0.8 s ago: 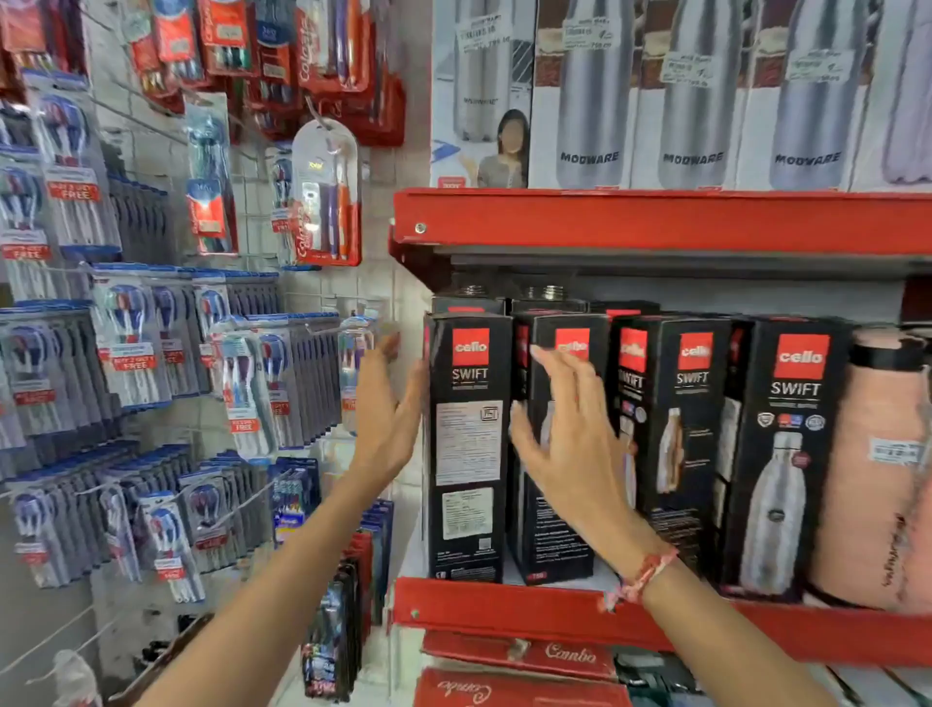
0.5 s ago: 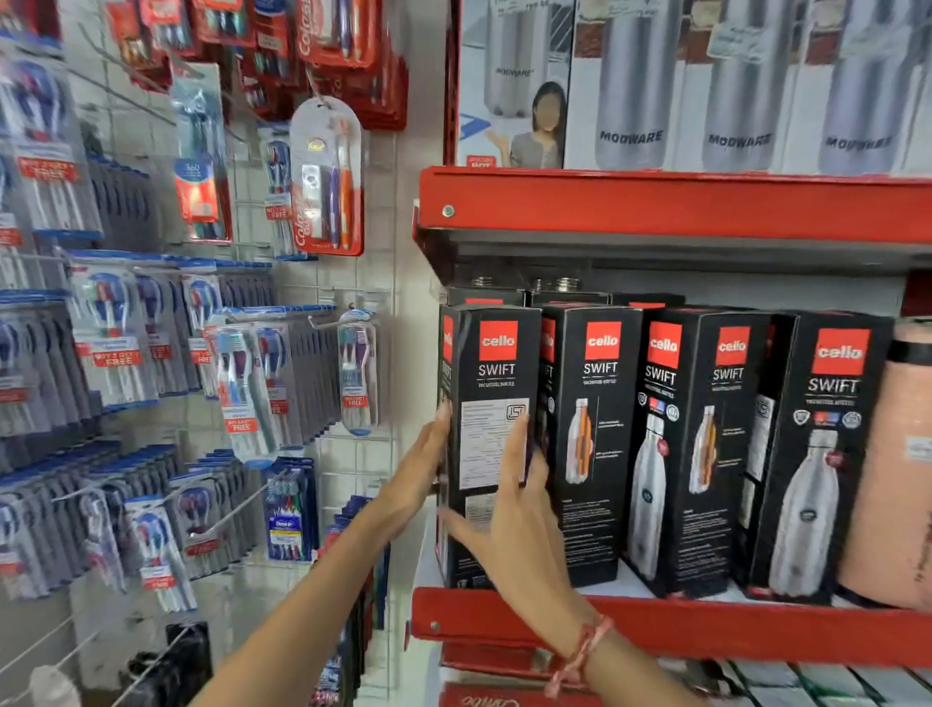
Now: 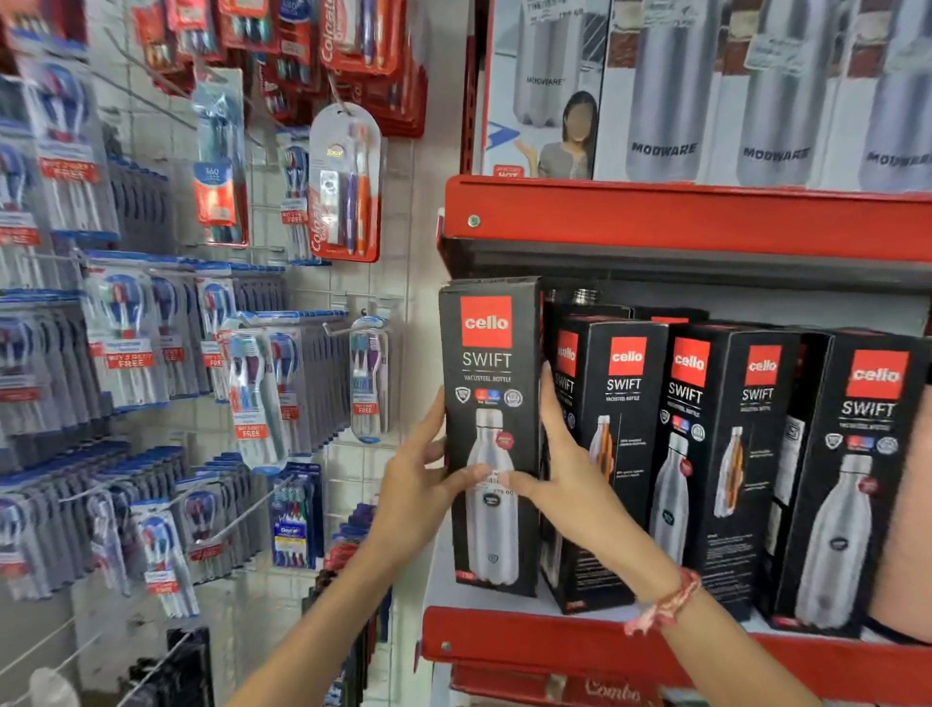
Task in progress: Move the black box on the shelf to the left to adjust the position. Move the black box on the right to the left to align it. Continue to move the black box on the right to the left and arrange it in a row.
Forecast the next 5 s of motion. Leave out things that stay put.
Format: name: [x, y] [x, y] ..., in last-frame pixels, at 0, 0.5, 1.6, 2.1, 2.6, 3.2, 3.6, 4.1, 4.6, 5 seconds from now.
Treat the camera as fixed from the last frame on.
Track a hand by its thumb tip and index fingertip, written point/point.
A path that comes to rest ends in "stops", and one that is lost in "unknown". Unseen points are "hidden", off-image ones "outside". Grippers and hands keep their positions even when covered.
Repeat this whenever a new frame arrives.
black Cello Swift bottle box with price sticker: [492, 437] [509, 460] stops
black Cello Swift bottle box: [604, 459] [604, 459] [624, 445] [614, 465] stops
black Cello Swift bottle box: [719, 469] [719, 469] [719, 469] [719, 469] [717, 467] [757, 459] [724, 465] stops
left hand: [481, 475]/[447, 389] [497, 492]/[462, 408] [620, 490]/[575, 381] [591, 510]/[575, 416] [620, 482]/[609, 439] [769, 526]/[701, 411] [707, 521]/[694, 426] [681, 501]/[667, 449] [484, 514]/[463, 464] [454, 537]/[458, 480]
right hand: [500, 475]/[550, 367] [529, 480]/[561, 406] [657, 454]/[678, 358] [639, 495]/[669, 401] [676, 499]/[774, 435] [800, 508]/[824, 404] [739, 505]/[757, 413] [714, 454]/[739, 387] [506, 540]/[551, 478] [520, 541]/[559, 481]

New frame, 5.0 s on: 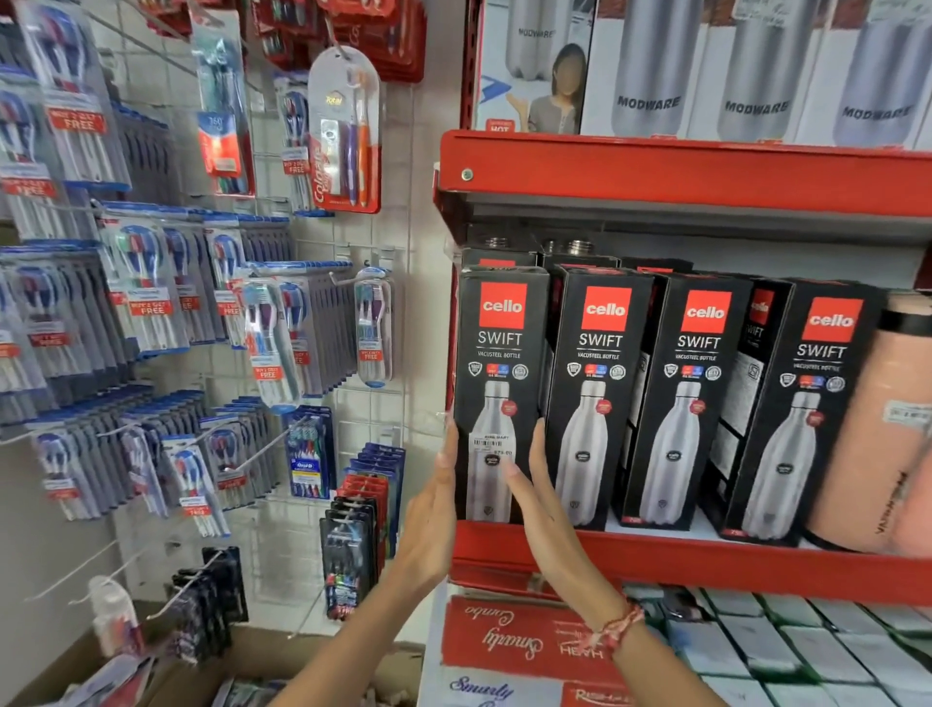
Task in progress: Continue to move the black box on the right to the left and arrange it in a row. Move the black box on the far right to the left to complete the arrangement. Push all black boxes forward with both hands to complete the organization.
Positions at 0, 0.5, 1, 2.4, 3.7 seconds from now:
black Cello Swift bottle box: [591, 398] [591, 398] [599, 399] [617, 404] [617, 404]
black Cello Swift bottle box: [684, 402] [684, 402] [684, 402] [703, 406] [713, 408]
left hand: [448, 452]/[453, 410] [557, 461]/[558, 433] [570, 463]/[558, 435] [706, 476]/[651, 450] [792, 455]/[735, 453]
right hand: [505, 459]/[542, 412] [637, 452]/[642, 420] [623, 468]/[635, 425] [737, 487]/[718, 447] [839, 464]/[820, 445]

